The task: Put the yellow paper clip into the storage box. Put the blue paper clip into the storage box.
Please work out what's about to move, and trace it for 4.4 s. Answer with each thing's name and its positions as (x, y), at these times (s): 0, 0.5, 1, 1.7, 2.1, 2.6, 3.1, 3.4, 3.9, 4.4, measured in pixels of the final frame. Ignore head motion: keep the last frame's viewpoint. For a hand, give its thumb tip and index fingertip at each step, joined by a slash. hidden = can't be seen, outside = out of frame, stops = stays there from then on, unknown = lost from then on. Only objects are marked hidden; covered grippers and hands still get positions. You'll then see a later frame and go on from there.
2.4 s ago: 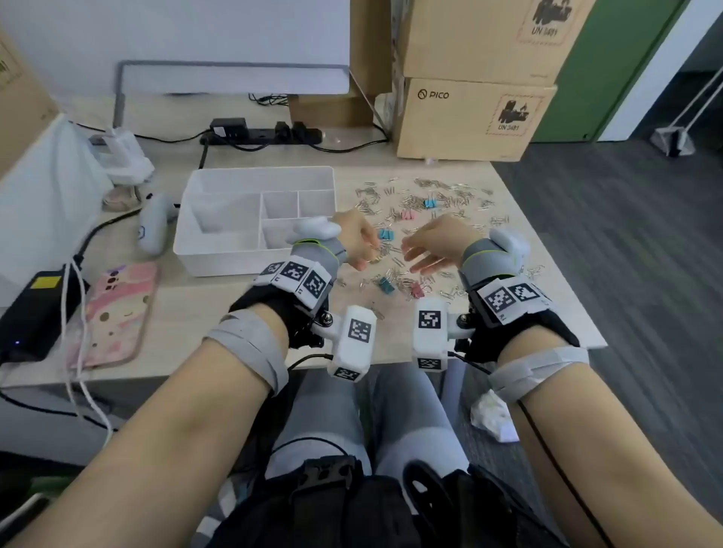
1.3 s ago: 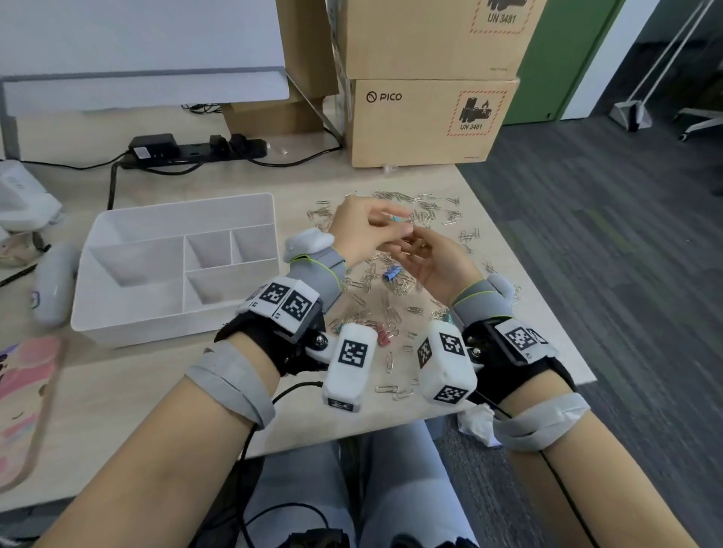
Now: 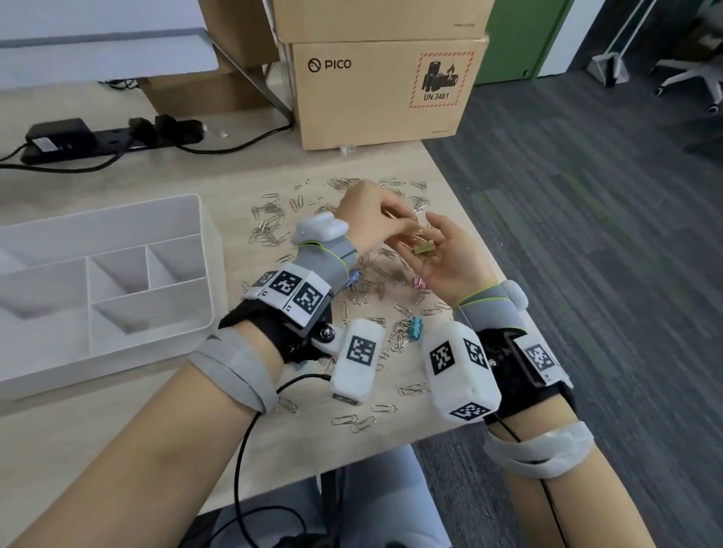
yellow binder clip: (424, 246) (426, 262) (429, 280) hidden hidden hidden hidden hidden hidden hidden
small blue binder clip: (354, 278) (356, 271) (294, 263) (178, 248) hidden hidden hidden hidden hidden hidden
teal binder clip: (298, 360) (298, 360) (298, 360) (298, 360) (298, 360) (298, 360) (298, 360) (298, 360) (309, 360) (350, 297)
left hand: (421, 225)/(415, 220) (365, 294)/(367, 261) (358, 266)/(357, 264) (162, 243)/(164, 237) (126, 270)/(125, 267) (130, 275)/(136, 271) (164, 255)/(169, 248) (274, 319)/(273, 304) (306, 352)/(306, 342) (349, 281)/(344, 274)
right hand: (422, 215)/(399, 221) (421, 238)/(431, 254) (417, 253)/(420, 271) (206, 247)/(199, 275) (161, 257)/(157, 260) (167, 263)/(170, 282) (225, 237)/(208, 238) (303, 261)/(288, 261) (341, 299)/(333, 300) (342, 264)/(322, 272)

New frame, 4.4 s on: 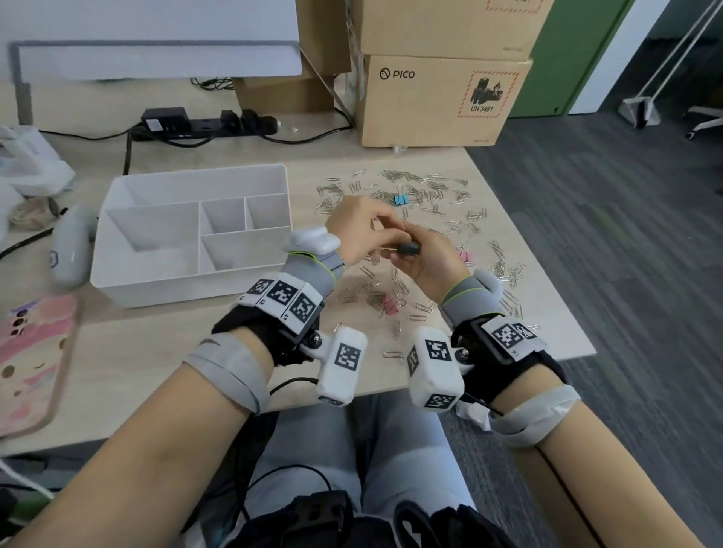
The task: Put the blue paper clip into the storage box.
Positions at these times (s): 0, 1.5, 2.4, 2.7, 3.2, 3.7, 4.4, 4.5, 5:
teal binder clip: (408, 249) (439, 211) (449, 222) (455, 228) (510, 272) (496, 290) (407, 257) (382, 250) (305, 257)
teal binder clip: hidden (435, 209) (441, 224) (448, 228) (506, 265) (490, 281) (406, 249) (382, 242) hidden
teal binder clip: (400, 200) (400, 200) (429, 194) (450, 217) (509, 258) (495, 277) hidden hidden hidden
teal binder clip: (456, 290) (456, 290) (456, 290) (456, 290) (456, 290) (458, 261) (403, 245) (378, 240) hidden
left hand: (409, 234)/(404, 230) (406, 176)/(406, 169) (428, 180)/(430, 174) (454, 205)/(458, 195) (467, 280)/(460, 270) (460, 253)/(458, 250) (361, 207)/(363, 214) (319, 198)/(322, 205) (111, 229)/(129, 210)
right hand: (401, 224)/(384, 230) (433, 187)/(426, 189) (440, 198)/(427, 195) (450, 197)/(440, 194) (498, 241)/(502, 245) (485, 257)/(488, 263) (387, 227)/(391, 229) (362, 222)/(365, 222) (207, 233)/(199, 226)

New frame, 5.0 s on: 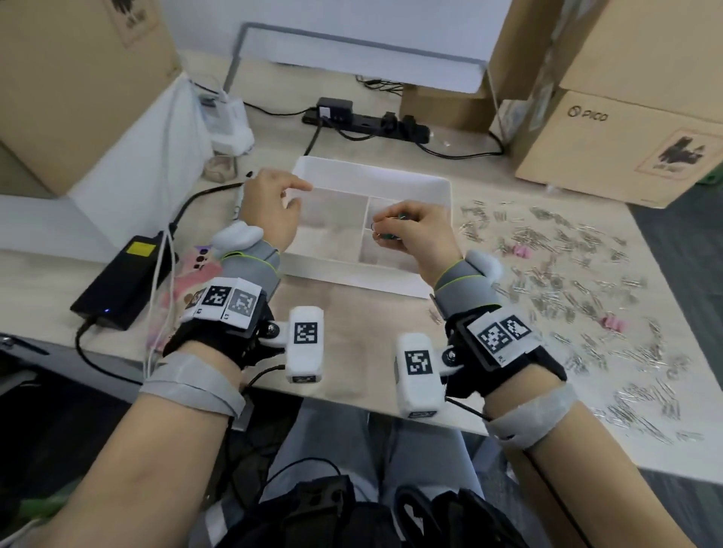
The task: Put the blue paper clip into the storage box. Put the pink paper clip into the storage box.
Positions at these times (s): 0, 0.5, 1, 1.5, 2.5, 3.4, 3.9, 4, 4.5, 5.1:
teal binder clip: (457, 277) (385, 262) (320, 249) stops
pink binder clip: hidden hidden hidden hidden hidden (602, 308) (594, 300) (594, 300) (623, 317) (683, 345)
pink binder clip: (521, 250) (521, 250) (521, 250) (521, 250) (521, 250) (519, 247) (536, 251) (551, 254) (616, 306) (674, 336)
left hand: (292, 203)/(310, 190) (268, 218)/(296, 202) (276, 221)/(301, 202) (366, 216)/(388, 210) (536, 344)/(533, 338) (529, 251)/(534, 235) (538, 243)/(549, 242) (557, 244)/(563, 241) (622, 263)/(620, 266) (628, 328)/(624, 317)
right hand: (377, 230)/(378, 223) (310, 244)/(303, 243) (307, 233)/(305, 212) (427, 225)/(425, 238) (556, 318)/(549, 323) (593, 287)/(595, 295) (582, 285)/(566, 276) (581, 285)/(565, 275) (617, 290)/(611, 287) (677, 319)/(673, 318)

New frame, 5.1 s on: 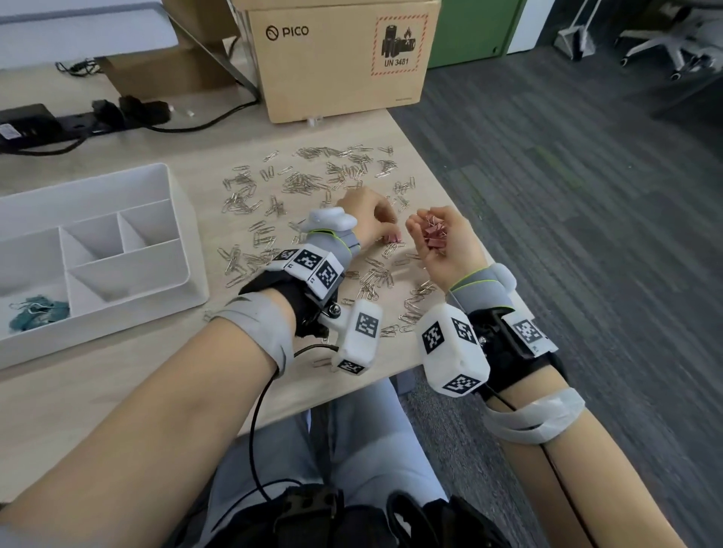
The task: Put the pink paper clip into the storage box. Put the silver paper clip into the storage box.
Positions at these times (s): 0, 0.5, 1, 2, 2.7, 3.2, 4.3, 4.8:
pink binder clip: (435, 235) (403, 244) (345, 232) hidden hidden hidden hidden hidden
pink binder clip: (433, 227) (401, 236) (343, 225) hidden hidden hidden hidden hidden
pink binder clip: (391, 237) (390, 218) (347, 219) hidden hidden hidden hidden hidden
left hand: (404, 236)/(399, 227) (383, 204)/(387, 205) (293, 186)/(295, 195) (77, 227)/(72, 221) (78, 227)/(82, 215) (201, 184)/(216, 174) (306, 228)/(291, 215) (305, 285)/(269, 241)
right hand: (429, 210)/(421, 213) (397, 211)/(378, 213) (326, 212)/(323, 218) (74, 208)/(87, 211) (96, 192)/(123, 206) (226, 179)/(221, 190) (317, 265)/(314, 236) (381, 262)/(399, 239)

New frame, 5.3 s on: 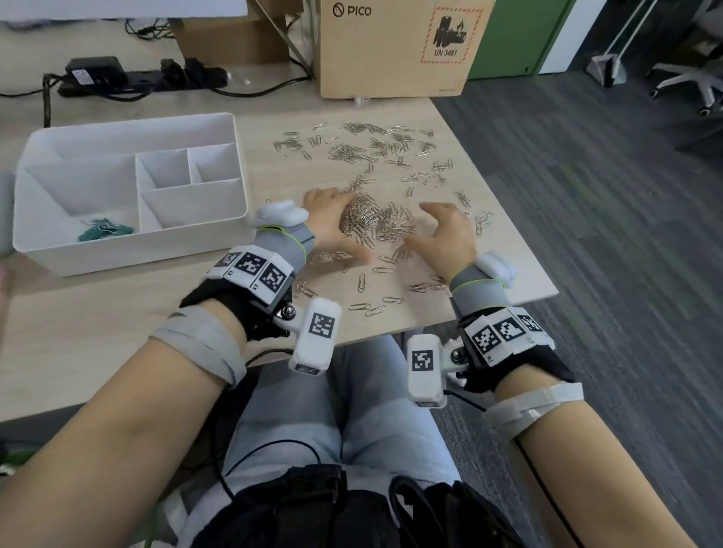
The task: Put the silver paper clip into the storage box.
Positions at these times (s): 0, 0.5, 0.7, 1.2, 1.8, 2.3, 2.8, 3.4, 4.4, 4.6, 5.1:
bunch of silver paper clips: (373, 218) (376, 215) (375, 204) (373, 178) (387, 173) (402, 173) (406, 181) (420, 205) (389, 208) (374, 198) (299, 170)
left hand: (372, 257)/(352, 189) (388, 239)/(382, 206) (382, 221)/(377, 205) (378, 185)/(371, 176) (391, 151)/(393, 145) (339, 150)/(326, 134) (381, 197)/(378, 176) (378, 216)/(373, 201) (389, 198)/(396, 184) (367, 177)/(371, 167) (226, 127)/(237, 123)
right hand: (406, 235)/(420, 202) (387, 229)/(388, 213) (387, 217)/(387, 203) (402, 180)/(394, 182) (390, 159)/(376, 158) (396, 156)/(394, 157) (399, 166)/(396, 160) (426, 190)/(410, 184) (381, 186)/(366, 174) (370, 184)/(361, 178) (291, 152)/(279, 149)

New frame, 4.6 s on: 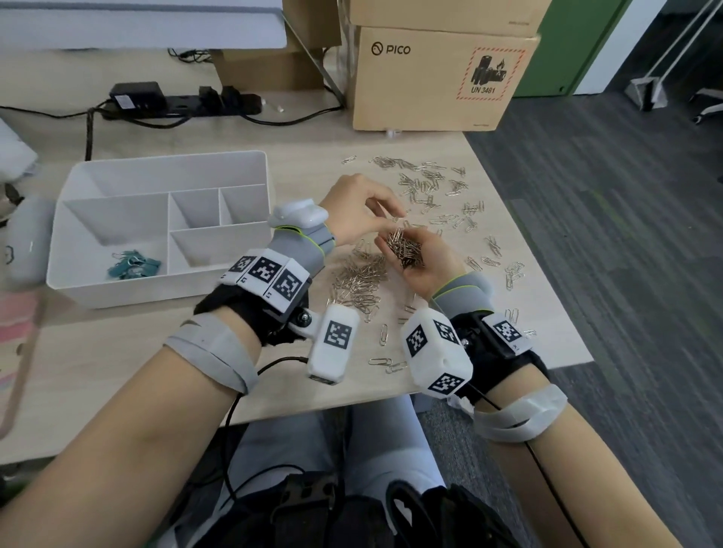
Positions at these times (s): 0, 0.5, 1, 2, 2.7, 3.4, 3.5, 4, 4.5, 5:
bunch of silver paper clips: (402, 246) (329, 220) (236, 240) (198, 263) hidden hidden hidden hidden hidden hidden
pile of silver paper clips: (359, 280) (359, 280) (359, 280) (359, 280) (359, 280) (372, 278) (372, 284) (370, 289) (372, 291) (389, 302)
left hand: (397, 227)/(402, 217) (260, 174)/(271, 169) (173, 167)/(224, 192) (174, 175)/(224, 199) (278, 246)/(298, 236) (372, 332)/(354, 273) (368, 333)/(357, 270) (388, 369)/(346, 283) (368, 351)/(349, 276) (390, 351)/(369, 289)
right hand: (399, 230)/(391, 226) (322, 200)/(311, 199) (219, 225)/(203, 231) (216, 216)/(221, 226) (340, 242)/(330, 247) (396, 292)/(404, 268) (413, 294)/(426, 270) (436, 319)/(472, 297) (403, 343)/(442, 295) (397, 337)/(414, 300)

